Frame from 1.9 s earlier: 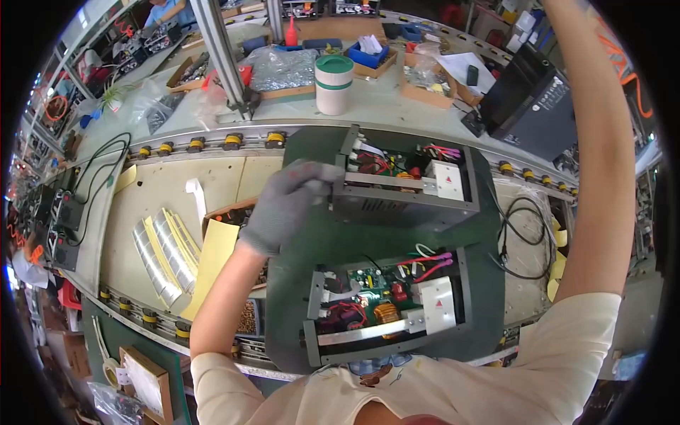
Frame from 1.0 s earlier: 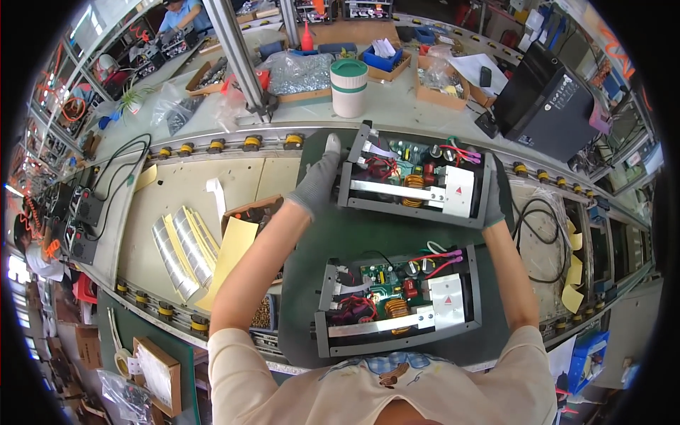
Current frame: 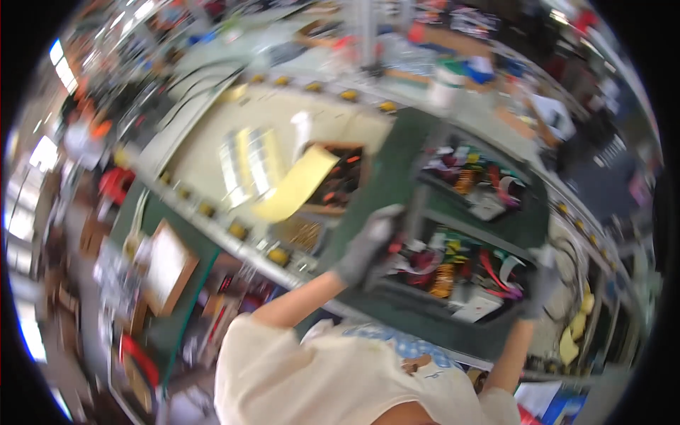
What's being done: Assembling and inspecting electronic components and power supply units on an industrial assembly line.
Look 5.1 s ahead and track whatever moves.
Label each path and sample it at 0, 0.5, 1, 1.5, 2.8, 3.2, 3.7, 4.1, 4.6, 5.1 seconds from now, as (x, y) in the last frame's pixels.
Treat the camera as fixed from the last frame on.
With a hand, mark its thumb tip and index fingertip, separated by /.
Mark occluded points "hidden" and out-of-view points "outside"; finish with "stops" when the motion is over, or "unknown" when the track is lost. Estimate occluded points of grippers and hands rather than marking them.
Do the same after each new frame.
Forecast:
open power supply chassis: (457, 271) (457, 251) stops
white zip tie: hidden hidden hidden (159, 239) (465, 243) (437, 229) (435, 230) (415, 253) (426, 244) (433, 244)
white zip tie: hidden hidden hidden hidden hidden hidden (406, 291) (396, 274) (413, 266) (417, 256)
left hand: (392, 227)/(403, 211) (332, 219)/(324, 202) (170, 258)/(165, 257) (159, 245)/(152, 236) (407, 275)/(406, 268) (418, 249)/(424, 255) (420, 246)/(422, 247) (408, 268)/(410, 266) (426, 263)/(428, 253) (433, 257)/(426, 245)
right hand: (536, 258)/(532, 259) (546, 260)/(546, 257) (549, 261)/(550, 256) (554, 261)/(562, 254) (513, 253)/(512, 236) (474, 213)/(470, 201) (471, 213)/(467, 203) (437, 250)/(436, 243) (445, 248)/(442, 238) (454, 249)/(446, 241)

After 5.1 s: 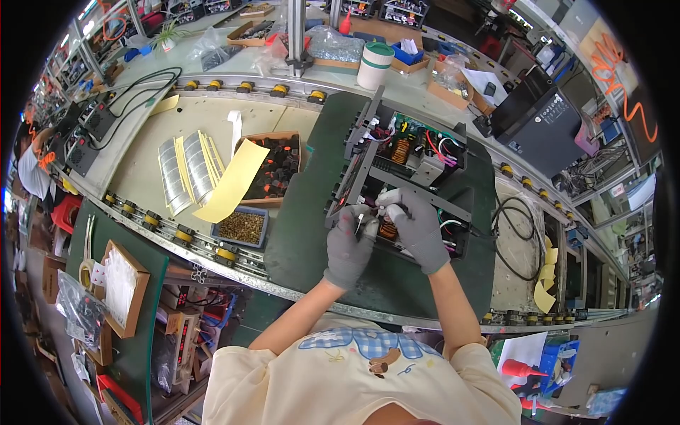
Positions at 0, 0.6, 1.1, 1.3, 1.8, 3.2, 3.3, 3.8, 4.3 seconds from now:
open power supply chassis: (407, 147) (407, 147) (407, 147) (407, 147) (407, 147) (401, 140) (400, 140) (402, 138) (403, 131)
white zip tie: (374, 215) (369, 217) (370, 229) (369, 230) (373, 240) (371, 235) stops
white zip tie: (358, 224) (354, 225) (363, 237) (364, 236) hidden (392, 111) (391, 111) (369, 129) (378, 121)
left hand: (374, 222)/(365, 211) (373, 222)/(364, 210) (364, 230)/(358, 211) (362, 227)/(357, 209) (369, 210)/(361, 187) (371, 136)/(377, 138) (372, 136)/(377, 138) (360, 135)/(364, 139) (379, 128)/(379, 122)
right hand: (393, 209)/(384, 202) (383, 215)/(378, 209) (378, 257)/(383, 257) (380, 264)/(382, 260) (378, 210)/(372, 201) (403, 95)/(408, 101) (402, 95)/(407, 102) (380, 120)/(385, 118) (389, 118)/(385, 112)

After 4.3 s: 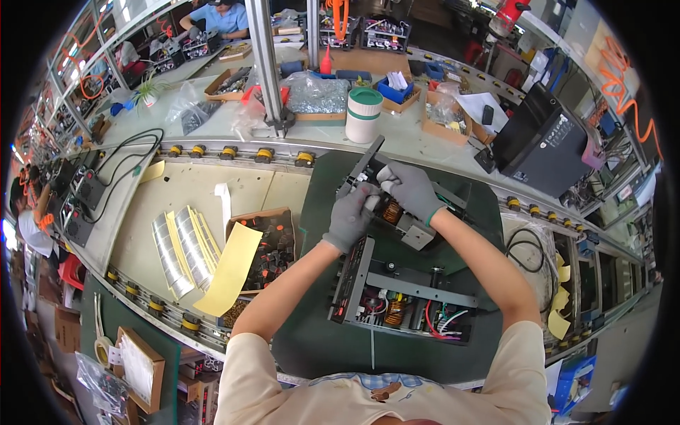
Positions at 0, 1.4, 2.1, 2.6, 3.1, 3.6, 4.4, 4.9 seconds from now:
open power supply chassis: (404, 202) (411, 215) stops
white zip tie: (375, 191) (374, 197) hidden hidden hidden hidden hidden (385, 222)
orange-handled cutting pliers: hidden hidden outside outside outside outside (419, 192) (405, 195)
left hand: (377, 201)/(376, 194) (371, 197)/(363, 180) (317, 173)/(311, 158) (326, 183)/(310, 158) (338, 192)/(320, 164) (343, 213)/(336, 181) (399, 197)/(395, 176) (386, 222)/(392, 216)
right hand: (387, 185)/(382, 178) (389, 224)/(389, 225) (537, 411)/(539, 410) outside outside outside (422, 209)/(420, 174) (409, 189)/(402, 189)

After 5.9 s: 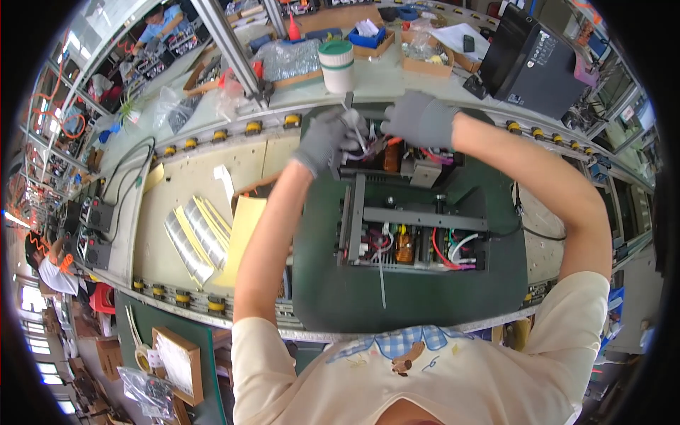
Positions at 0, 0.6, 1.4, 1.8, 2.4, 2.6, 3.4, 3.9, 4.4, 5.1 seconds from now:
open power supply chassis: (414, 232) (414, 232) (414, 232) (414, 232) (407, 246) (413, 242) (306, 237) (363, 230) stops
orange-handled cutting pliers: (387, 142) (394, 203) (598, 379) (544, 408) (550, 406) (550, 406) hidden hidden hidden hidden
white barcode label strip: (224, 181) (224, 181) (224, 181) (224, 181) (224, 181) (224, 181) (224, 181) (224, 181) (244, 194) (375, 95)
left hand: (357, 119)/(361, 127) (383, 294)/(394, 275) (507, 339)/(530, 331) (515, 286)/(534, 254) (457, 237)/(459, 203) (446, 242)/(453, 211) (368, 250)/(366, 219) (398, 291)/(393, 271) (233, 163)/(215, 159) (384, 93)/(403, 65)
right hand: (407, 130)/(400, 128) (399, 229)/(387, 229) (602, 368)/(611, 367) (544, 406)/(548, 411) (565, 381)/(570, 380) (540, 333)/(549, 330) (488, 250)/(490, 238) (509, 186)/(505, 175) (510, 210)/(506, 200) (469, 158)/(468, 137)

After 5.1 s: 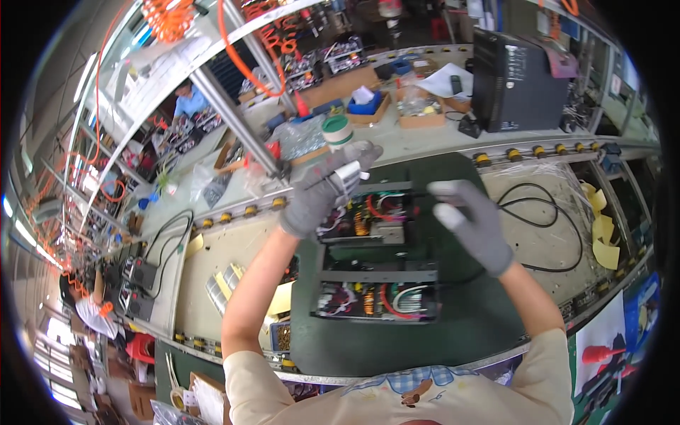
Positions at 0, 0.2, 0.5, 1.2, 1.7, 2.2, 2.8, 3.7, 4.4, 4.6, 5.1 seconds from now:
white barcode label strip: (345, 178) (409, 179) (443, 159) (409, 165) (415, 158) (392, 220) (389, 218) (388, 218) (404, 257) (404, 270) (408, 273)
left hand: (348, 178)/(364, 146) (415, 173)/(431, 141) (430, 171)/(431, 134) (398, 165)/(397, 159) (400, 200)/(396, 178) (377, 214)/(380, 196) (361, 205)/(366, 202) (359, 205)/(363, 202) (400, 268)/(397, 261) (397, 273)/(396, 272) (363, 271)/(364, 263)
right hand: (439, 212)/(437, 192) (420, 196)/(418, 179) (449, 173)/(451, 166) (411, 157)/(410, 143) (411, 143)/(405, 142) (384, 209)/(386, 215) (376, 209)/(379, 213) (374, 205)/(381, 210) (405, 259)/(406, 259) (403, 263)/(394, 257) (395, 260)/(393, 262)

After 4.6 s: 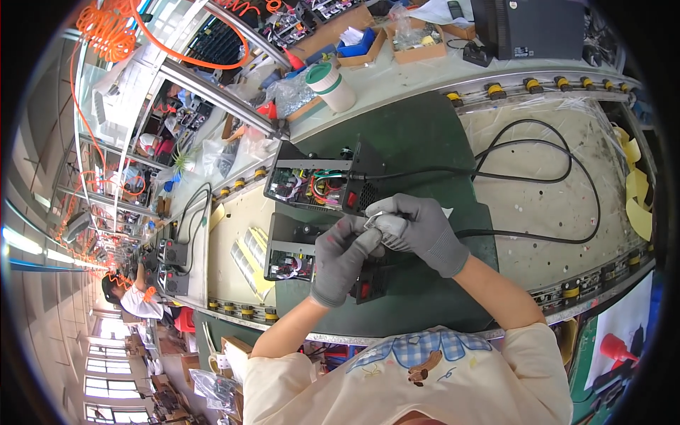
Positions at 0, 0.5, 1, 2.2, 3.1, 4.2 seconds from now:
open power supply chassis: (313, 260) (313, 260) (313, 260) (364, 236) (464, 212) (464, 212)
white barcode label strip: (385, 228) (397, 229) (395, 241) (378, 182) (300, 220) (235, 234)
left hand: (374, 233)/(376, 231) (341, 231)/(345, 221) (351, 236)/(357, 223) (302, 261)/(299, 247) (374, 254)/(372, 243) (318, 226)/(312, 217)
right hand: (379, 221)/(371, 214) (379, 216)/(381, 217) (372, 233)/(373, 233) (345, 97)/(336, 91) (263, 194)/(258, 191) (266, 240)/(263, 233)

